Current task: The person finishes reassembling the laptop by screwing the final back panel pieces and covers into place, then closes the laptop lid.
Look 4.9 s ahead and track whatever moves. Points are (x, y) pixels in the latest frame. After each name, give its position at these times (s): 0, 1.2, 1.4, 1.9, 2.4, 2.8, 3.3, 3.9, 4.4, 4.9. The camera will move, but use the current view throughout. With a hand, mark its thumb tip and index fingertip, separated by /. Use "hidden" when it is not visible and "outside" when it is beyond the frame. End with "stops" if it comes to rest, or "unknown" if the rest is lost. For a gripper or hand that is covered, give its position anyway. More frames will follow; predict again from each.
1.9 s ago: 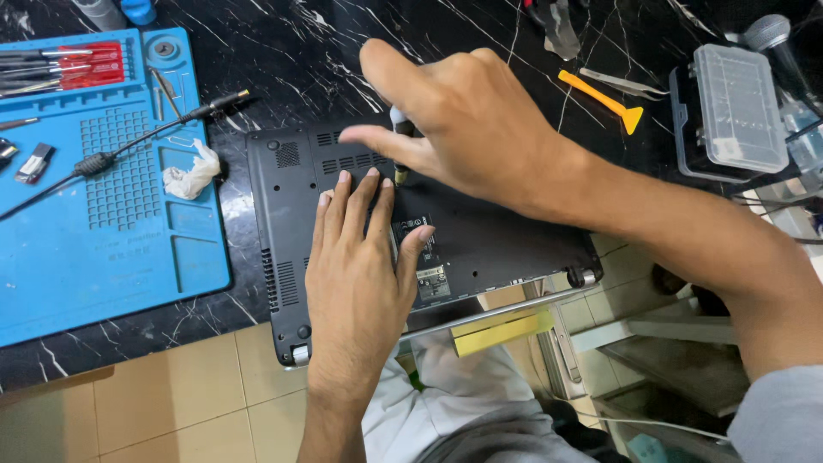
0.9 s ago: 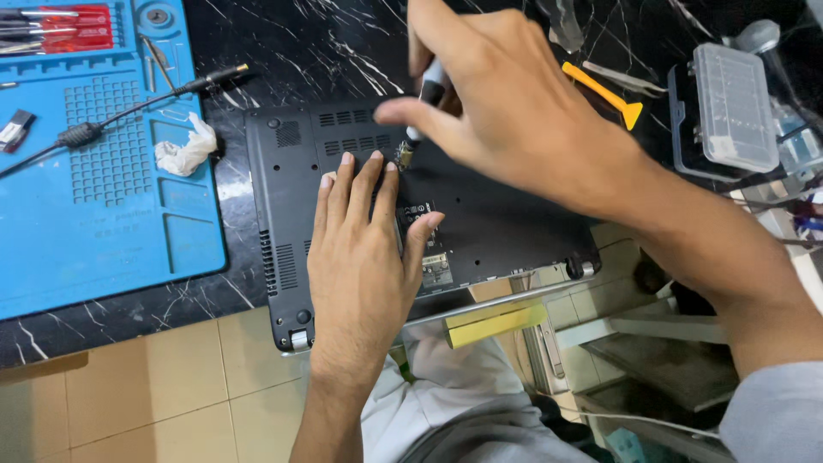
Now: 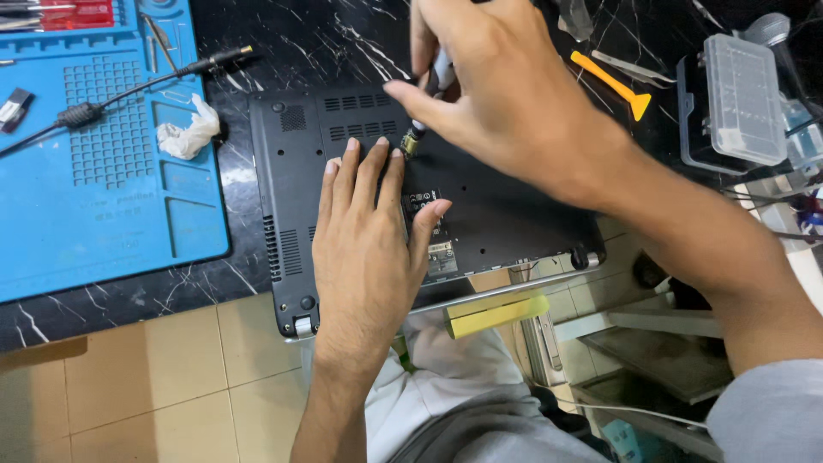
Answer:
black and grey precision screwdriver: (437, 80) (519, 180) (504, 197) (469, 233) (439, 256) (423, 268) (372, 269) (358, 225) (438, 225) (448, 240)
left hand: (444, 197)/(397, 151) (421, 232)/(414, 221) (409, 240)/(407, 236) (308, 275)/(326, 273) (295, 297)/(322, 291) (275, 317)/(298, 307) (227, 349)/(251, 332) (275, 324)/(271, 282) (308, 308)/(276, 263) (333, 287)/(268, 264)
right hand: (392, 110)/(412, 81) (504, 174)/(556, 153) (488, 188)/(542, 170) (490, 235)/(528, 209) (461, 263)/(510, 228) (448, 278)/(497, 245) (387, 265)/(432, 227) (369, 249)/(391, 173) (468, 241)/(458, 180) (471, 240)/(456, 257)

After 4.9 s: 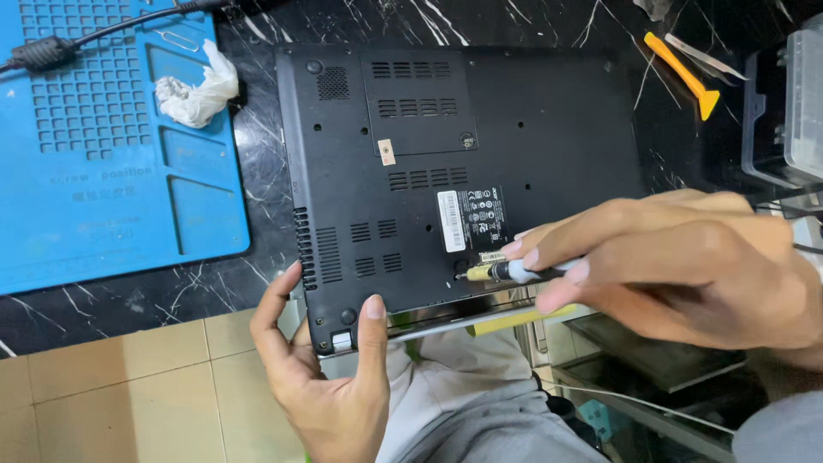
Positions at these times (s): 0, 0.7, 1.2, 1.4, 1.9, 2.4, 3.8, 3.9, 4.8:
black and grey precision screwdriver: (540, 269) (529, 293) (532, 271) (529, 291) (539, 294) (530, 288) (741, 240) (738, 248) (724, 261)
left hand: (376, 302)/(297, 271) (374, 304)/(302, 271) (371, 303)/(299, 272) (374, 300)/(302, 270) (375, 300)/(300, 267) (373, 301)/(300, 270) (631, 273)/(632, 277) (600, 254)/(600, 252) (600, 261)/(593, 247)
right hand: (573, 274)/(548, 290) (550, 315)/(498, 313) (521, 309)/(456, 246) (506, 324)/(520, 270) (513, 333)/(493, 265) (518, 304)/(537, 286) (778, 250)/(792, 225) (795, 258)/(802, 232) (776, 286)/(797, 266)

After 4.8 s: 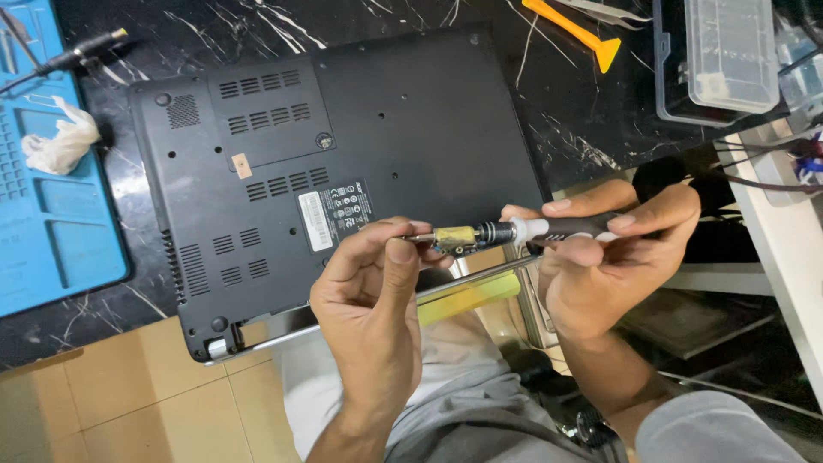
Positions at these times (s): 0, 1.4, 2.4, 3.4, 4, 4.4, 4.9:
black and grey precision screwdriver: (540, 230) (538, 200) (443, 231) (462, 201) (438, 243) (520, 190) (497, 205)
left hand: (404, 249)/(409, 235) (402, 273)/(399, 240) (392, 268)/(391, 241) (400, 272)/(386, 315) (410, 270)/(388, 309) (423, 301)/(382, 302) (360, 241)/(367, 237)
right hand: (568, 251)/(624, 224) (533, 212)/(597, 134) (419, 262)/(453, 197) (407, 238)/(470, 187) (434, 259)/(450, 212) (503, 208)/(562, 173) (517, 216)/(595, 182)

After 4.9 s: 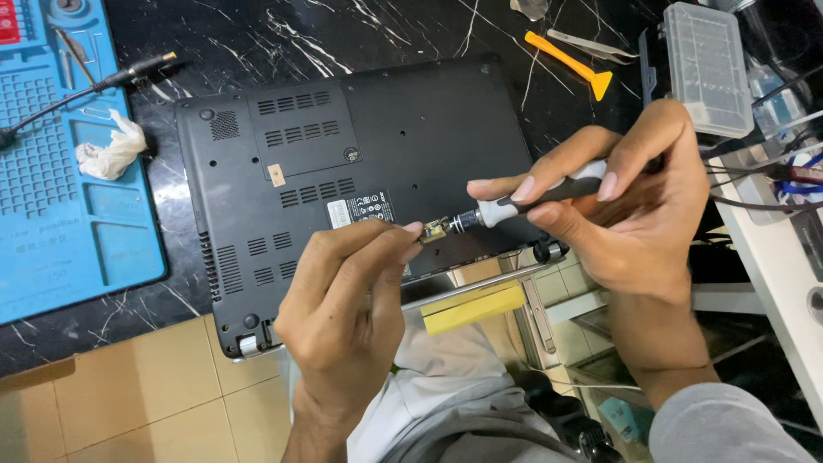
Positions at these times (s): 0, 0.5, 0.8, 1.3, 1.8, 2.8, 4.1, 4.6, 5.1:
black and grey precision screwdriver: (525, 202) (523, 208) (520, 224) (521, 221) (512, 226) (447, 147) (444, 124) (446, 128) (444, 135)
left hand: (399, 237)/(407, 232) (373, 237)/(388, 239) (369, 236)/(388, 234) (371, 245)/(389, 235) (376, 250)/(396, 245) (415, 224)/(385, 176) (416, 223)/(344, 174) stops
right hand: (543, 211)/(608, 181) (543, 213)/(603, 193) (548, 232)/(617, 227) (553, 229)/(614, 218) (536, 236)/(598, 228) (452, 151)/(471, 137) (411, 166)/(432, 137) (409, 173)/(428, 137) (426, 176)/(423, 141)

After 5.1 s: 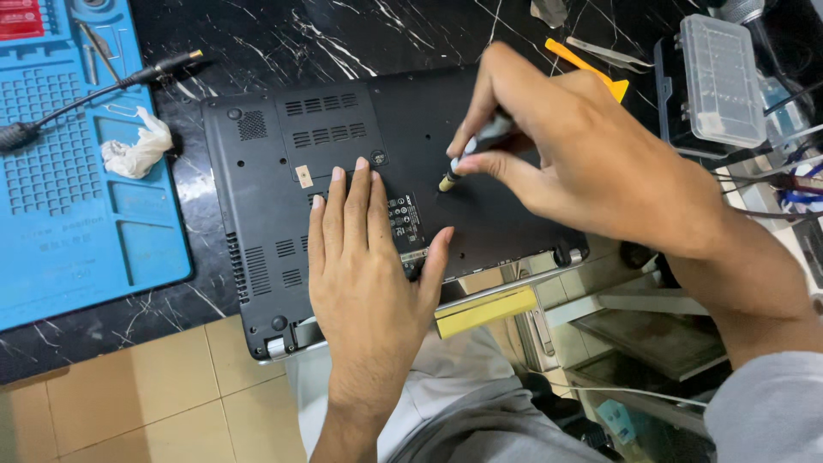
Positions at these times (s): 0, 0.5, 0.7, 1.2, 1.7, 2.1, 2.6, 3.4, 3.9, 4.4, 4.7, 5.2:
black and grey precision screwdriver: (486, 138) (567, 159) (558, 165) (542, 183) (558, 206) (542, 218) (522, 226) (515, 56) (467, 67) (461, 61) (460, 59) (479, 58)
left hand: (447, 225)/(376, 176) (458, 231)/(441, 208) (440, 231)/(448, 223) (454, 243)/(468, 242) (384, 238)/(384, 232) (382, 238)/(358, 213) (384, 237)/(373, 225) (431, 198)/(414, 159) stops
right hand: (464, 178)/(465, 143) (528, 142)/(613, 110) (541, 141)/(608, 129) (542, 161)/(572, 152) (599, 179)/(628, 174) (586, 205)/(620, 201) (552, 230)/(597, 217) (481, 85)/(518, 15) (460, 99)/(464, 59) (418, 80)/(474, 24) (431, 101)/(445, 44) (448, 99)/(471, 65)

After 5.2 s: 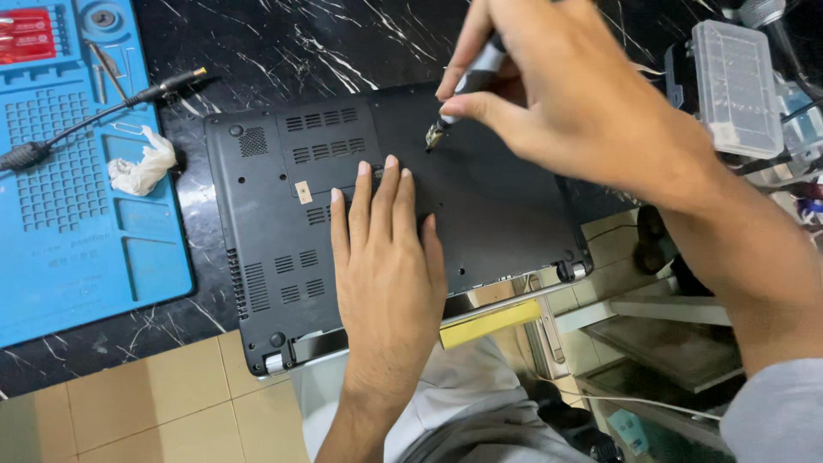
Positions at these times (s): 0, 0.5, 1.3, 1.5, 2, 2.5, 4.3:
black and grey precision screwdriver: (476, 77) (560, 170) (554, 248) (541, 249) (448, 211) (259, 11) (134, 16)
left hand: (428, 220)/(411, 173) (435, 235)/(424, 226) (378, 271)/(398, 258) (368, 271)/(387, 255) (288, 273)/(309, 254) (230, 194)/(164, 138) (232, 180)/(215, 137)
right hand: (446, 118)/(467, 85) (562, 183)/(630, 130) (579, 263)/(679, 229) (562, 259)/(660, 230) (458, 224)/(528, 175) (243, 30)/(241, 16) (155, 72)/(93, 14)

